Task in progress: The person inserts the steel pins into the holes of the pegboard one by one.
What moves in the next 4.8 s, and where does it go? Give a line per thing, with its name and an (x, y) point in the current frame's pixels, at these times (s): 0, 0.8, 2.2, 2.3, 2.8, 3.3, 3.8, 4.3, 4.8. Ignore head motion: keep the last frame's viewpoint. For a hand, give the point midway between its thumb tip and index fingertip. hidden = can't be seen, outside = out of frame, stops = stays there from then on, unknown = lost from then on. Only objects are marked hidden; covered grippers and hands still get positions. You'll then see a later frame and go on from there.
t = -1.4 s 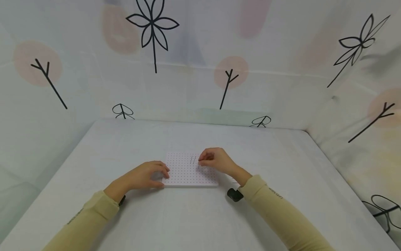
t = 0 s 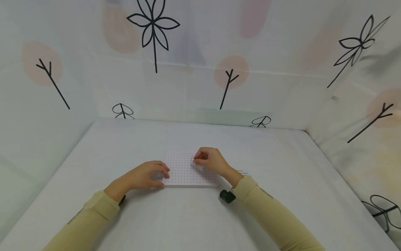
right hand: (200, 162) (199, 163) (221, 166) (223, 166) (229, 167) (237, 169) (240, 171) stops

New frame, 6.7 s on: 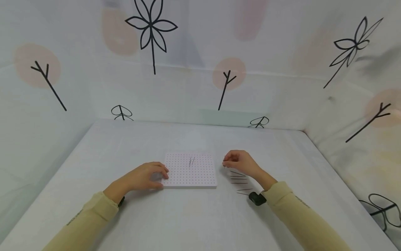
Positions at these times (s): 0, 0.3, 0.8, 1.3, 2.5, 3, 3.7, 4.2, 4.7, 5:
thin steel pin: (224, 164) (220, 163) (212, 163) (206, 163) (193, 165) stops
right hand: (230, 164) (225, 164) (219, 164) (212, 164) (200, 166) (197, 167) (196, 168) (202, 168) (211, 168) (215, 168)

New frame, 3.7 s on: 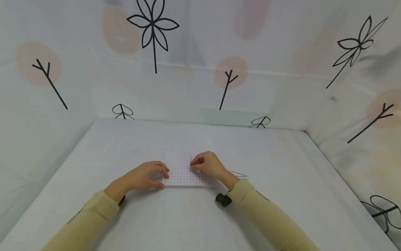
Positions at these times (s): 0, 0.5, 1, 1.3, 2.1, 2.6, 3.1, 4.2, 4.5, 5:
right hand: (197, 167) (203, 168) (212, 168) (216, 168) (226, 169) (233, 171) (240, 172) (242, 173) (243, 169) (240, 166)

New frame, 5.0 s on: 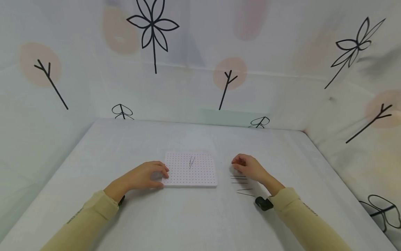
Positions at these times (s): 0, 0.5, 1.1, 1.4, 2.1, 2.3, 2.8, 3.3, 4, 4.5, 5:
thin steel pin: (233, 167) (226, 165) (217, 165) (214, 164) (207, 163) (204, 163) (199, 163) (196, 163) stops
right hand: (239, 166) (231, 165) (222, 163) (220, 162) (212, 161) (210, 161) (205, 161) (203, 161) stops

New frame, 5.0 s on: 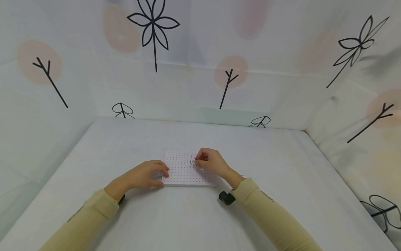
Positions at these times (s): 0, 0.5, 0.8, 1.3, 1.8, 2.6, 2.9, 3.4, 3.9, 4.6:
thin steel pin: (244, 176) (244, 176) (244, 176) (244, 176) (244, 176) (244, 176) (244, 176) (238, 176) (237, 174) (230, 167)
right hand: (201, 162) (207, 162) (212, 163) (222, 165) (229, 167) (240, 173) (242, 175) (241, 176) (242, 170) (236, 167)

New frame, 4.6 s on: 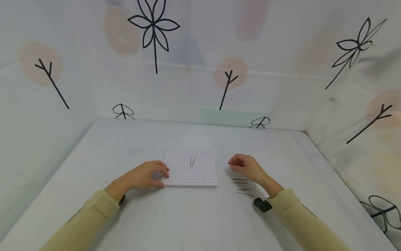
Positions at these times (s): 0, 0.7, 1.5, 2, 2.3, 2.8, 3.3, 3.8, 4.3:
thin steel pin: (230, 167) (222, 165) (211, 164) (205, 164) (201, 164) (196, 164) stops
right hand: (236, 167) (228, 163) (217, 162) (211, 162) (208, 162) (204, 163) (201, 164) (200, 165) (207, 165)

